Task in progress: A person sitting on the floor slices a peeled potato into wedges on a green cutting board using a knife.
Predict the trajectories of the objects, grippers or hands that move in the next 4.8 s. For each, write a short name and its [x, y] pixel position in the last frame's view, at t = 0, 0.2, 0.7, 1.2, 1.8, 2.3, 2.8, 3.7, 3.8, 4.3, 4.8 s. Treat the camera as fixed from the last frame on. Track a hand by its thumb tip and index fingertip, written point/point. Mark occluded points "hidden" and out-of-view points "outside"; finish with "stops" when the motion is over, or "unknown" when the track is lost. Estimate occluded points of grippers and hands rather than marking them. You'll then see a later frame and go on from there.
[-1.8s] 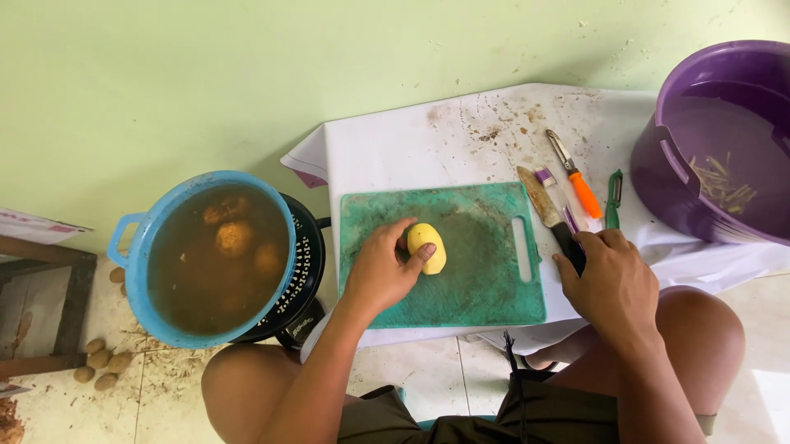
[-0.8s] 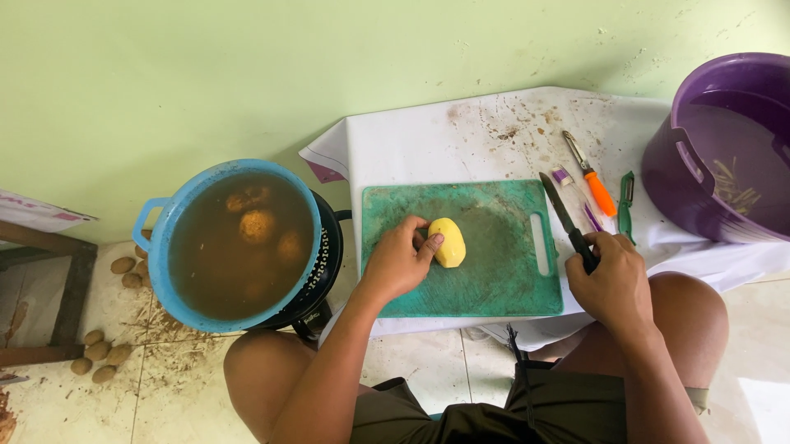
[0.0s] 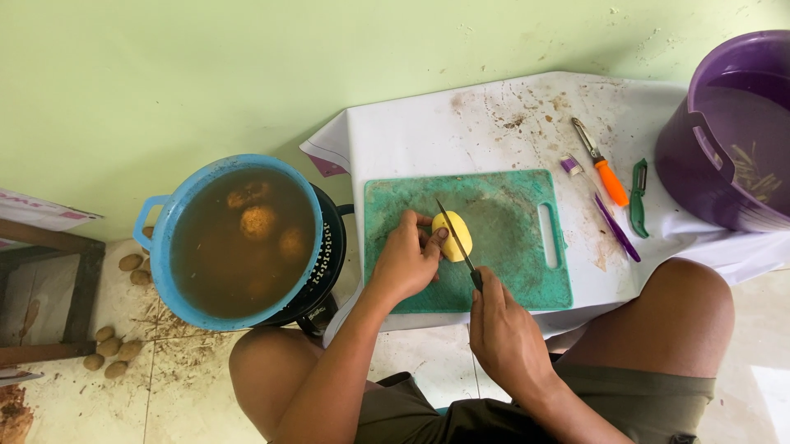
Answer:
black-handled knife: [464, 254] [464, 252] [462, 253] [457, 249] [456, 247] [455, 255] [499, 291] [477, 282] [477, 280] [452, 271] [446, 267]
peeled potato: [452, 236] [461, 230] [472, 228] [452, 237] [442, 238] [436, 235] [445, 239] [436, 252] stops
left hand: [443, 235]/[431, 230] [444, 234]/[432, 230] [444, 232]/[430, 229] [435, 234]/[426, 231] [435, 229]/[426, 230] [432, 233]/[420, 207] [441, 235]/[436, 217] [433, 229]/[421, 224] [419, 234]/[418, 224] [419, 254]/[420, 249] [418, 255]/[419, 250]
right hand: [475, 300]/[480, 272] [476, 300]/[481, 271] [473, 297]/[485, 282] [469, 294]/[485, 300] [464, 289]/[480, 296] [464, 295]/[479, 303] [512, 332]/[524, 341] [488, 320]/[499, 330] [488, 318]/[500, 329] [460, 312]/[472, 308] [458, 307]/[472, 312]

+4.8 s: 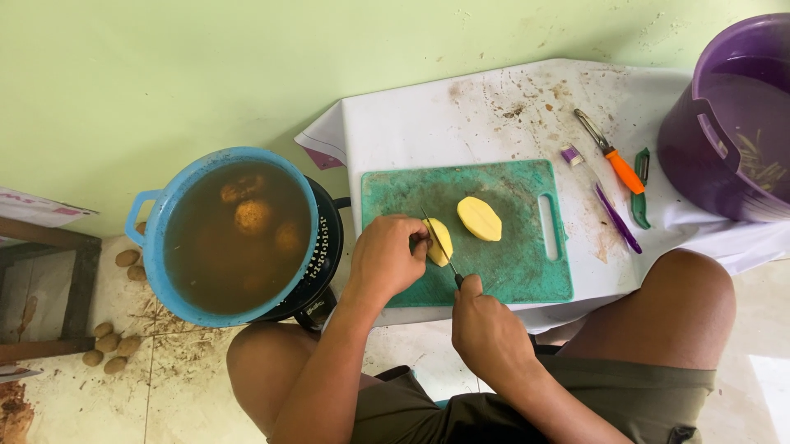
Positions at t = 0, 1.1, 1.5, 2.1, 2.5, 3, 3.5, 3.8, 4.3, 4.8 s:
black-handled knife: [448, 259] [448, 260] [450, 260] [468, 293] [487, 291] [562, 268] [550, 273] [502, 287] [459, 291] [491, 270]
peeled potato: [438, 241] [428, 251] [436, 251] [444, 255] [455, 257] [472, 263] [472, 263] [472, 263] [438, 253] [477, 226]
peeled potato half: [479, 218] [479, 218] [479, 218] [479, 218] [479, 218] [479, 218] [475, 234] [442, 222] [413, 207] [425, 220]
peeled potato wedge: hidden hidden hidden hidden [469, 255] [469, 255] [469, 255] [469, 255] [469, 255] [494, 237]
left hand: [420, 247]/[421, 242] [427, 255]/[424, 241] [431, 262]/[429, 242] [427, 265]/[436, 218] [435, 261]/[439, 224] [490, 229]/[469, 192] [470, 236]/[476, 214] [429, 228]/[431, 206] [403, 213]/[409, 188] [414, 228]/[424, 214]
right hand: [460, 300]/[475, 305] [459, 298]/[474, 304] [461, 300]/[479, 307] [482, 340]/[500, 346] [505, 341]/[521, 347] [568, 319]/[574, 329] [558, 323]/[562, 331] [515, 334]/[522, 343] [474, 330]/[490, 335] [503, 309]/[516, 320]

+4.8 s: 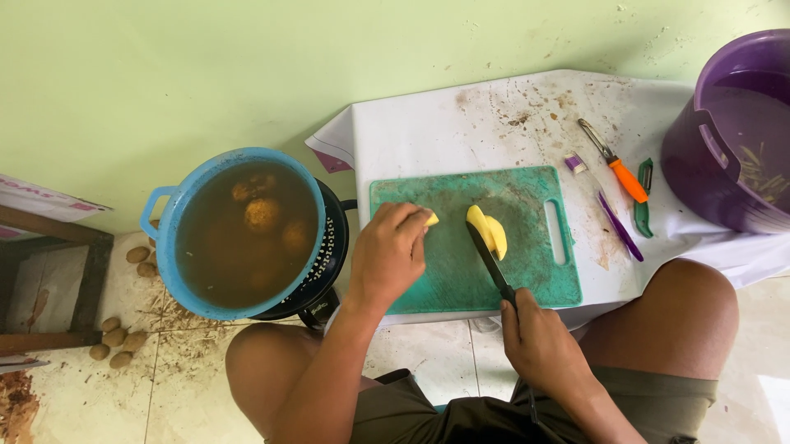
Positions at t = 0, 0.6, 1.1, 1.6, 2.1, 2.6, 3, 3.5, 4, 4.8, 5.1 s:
black-handled knife: [494, 271] [467, 270] [446, 270] [438, 264] [435, 262] [450, 277] [455, 286] [467, 302] [470, 297] [481, 280] [481, 275]
peeled potato half: [428, 220] [436, 249] [434, 251] [431, 251] [429, 248] [435, 249] [441, 254] [446, 257] [447, 259] [438, 261] [437, 261]
left hand: [418, 228]/[428, 214] [420, 262]/[427, 248] [414, 260]/[422, 255] [412, 259]/[418, 260] [425, 267]/[418, 257] [418, 273]/[426, 252] [427, 274]/[432, 248] [428, 274]/[435, 246] [433, 274]/[437, 245] [420, 258]/[408, 270] [421, 261]/[417, 253]
right hand: [505, 310]/[518, 321] [478, 309]/[493, 316] [458, 310]/[475, 316] [450, 303]/[468, 306] [450, 297]/[463, 303] [463, 317]/[480, 322] [465, 325]/[484, 330] [480, 348]/[499, 351] [482, 337]/[500, 338] [492, 321]/[509, 327] [495, 322]/[506, 310]

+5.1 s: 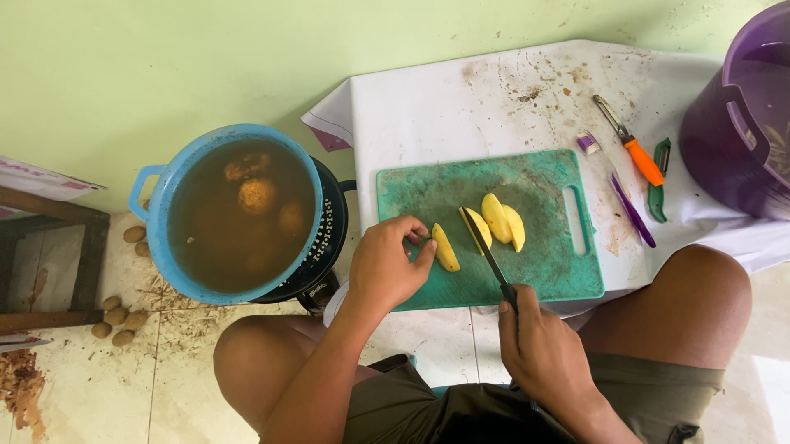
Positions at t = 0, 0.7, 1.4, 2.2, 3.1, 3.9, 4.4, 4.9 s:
black-handled knife: [492, 263] [462, 277] [464, 276] [465, 277] [457, 271] [489, 272] [468, 277] [462, 281]
left hand: [428, 249]/[423, 240] [442, 252]/[438, 248] stops
right hand: [506, 312]/[518, 299] [475, 326]/[488, 303] [480, 326]/[489, 306] [479, 328]/[492, 317] [472, 312]/[487, 314] [501, 324]/[516, 326] [480, 326]/[494, 315] [477, 330]/[491, 326]

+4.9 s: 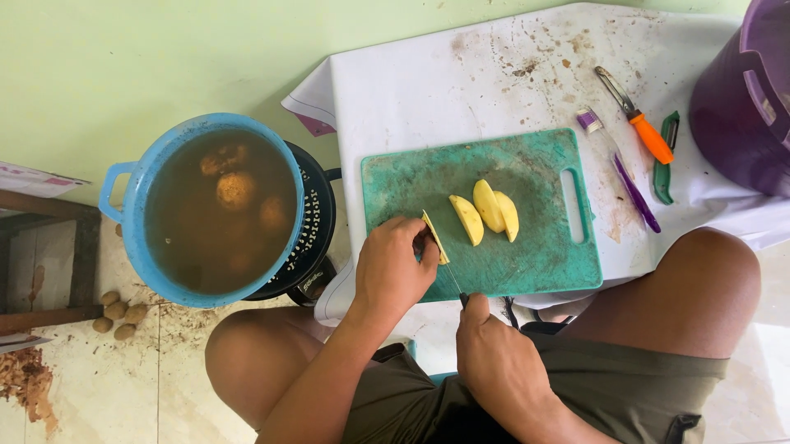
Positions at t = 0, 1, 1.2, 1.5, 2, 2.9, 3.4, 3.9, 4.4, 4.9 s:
right hand: [467, 325]/[482, 320] [464, 308]/[479, 309] [464, 307]/[480, 304] [479, 338]/[496, 334] [469, 322]/[487, 322] [462, 316]/[480, 312] [469, 320]/[480, 316] [466, 317]/[478, 313] [464, 308]/[475, 308] [471, 333]/[491, 329]

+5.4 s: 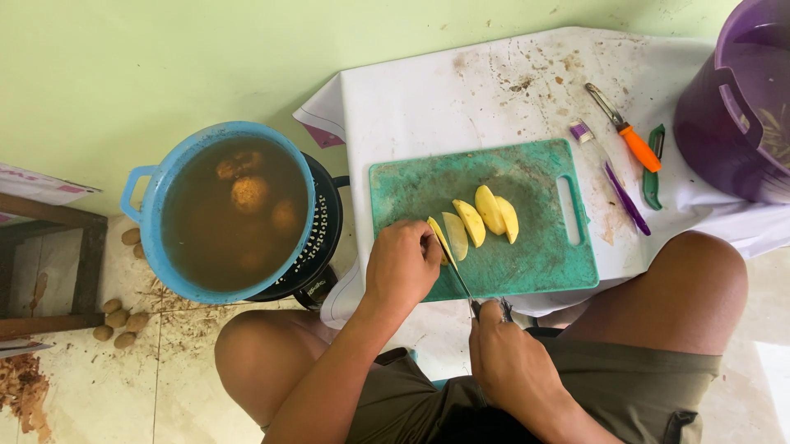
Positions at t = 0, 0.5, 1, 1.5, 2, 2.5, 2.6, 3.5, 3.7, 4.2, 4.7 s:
black-handled knife: [462, 281] [467, 255] [456, 269] [453, 267] [449, 261] [458, 280] [465, 291] [459, 278] [457, 279] [454, 276] [450, 267]
right hand: [475, 330]/[492, 325] [479, 300]/[496, 305] [469, 314]/[487, 312] [472, 315]/[486, 316] [469, 304]/[480, 303] [473, 326]/[491, 327] [478, 339]/[496, 338] [471, 325]/[489, 322] [470, 328]/[487, 322] [471, 323]/[487, 320] [466, 309]/[482, 311]

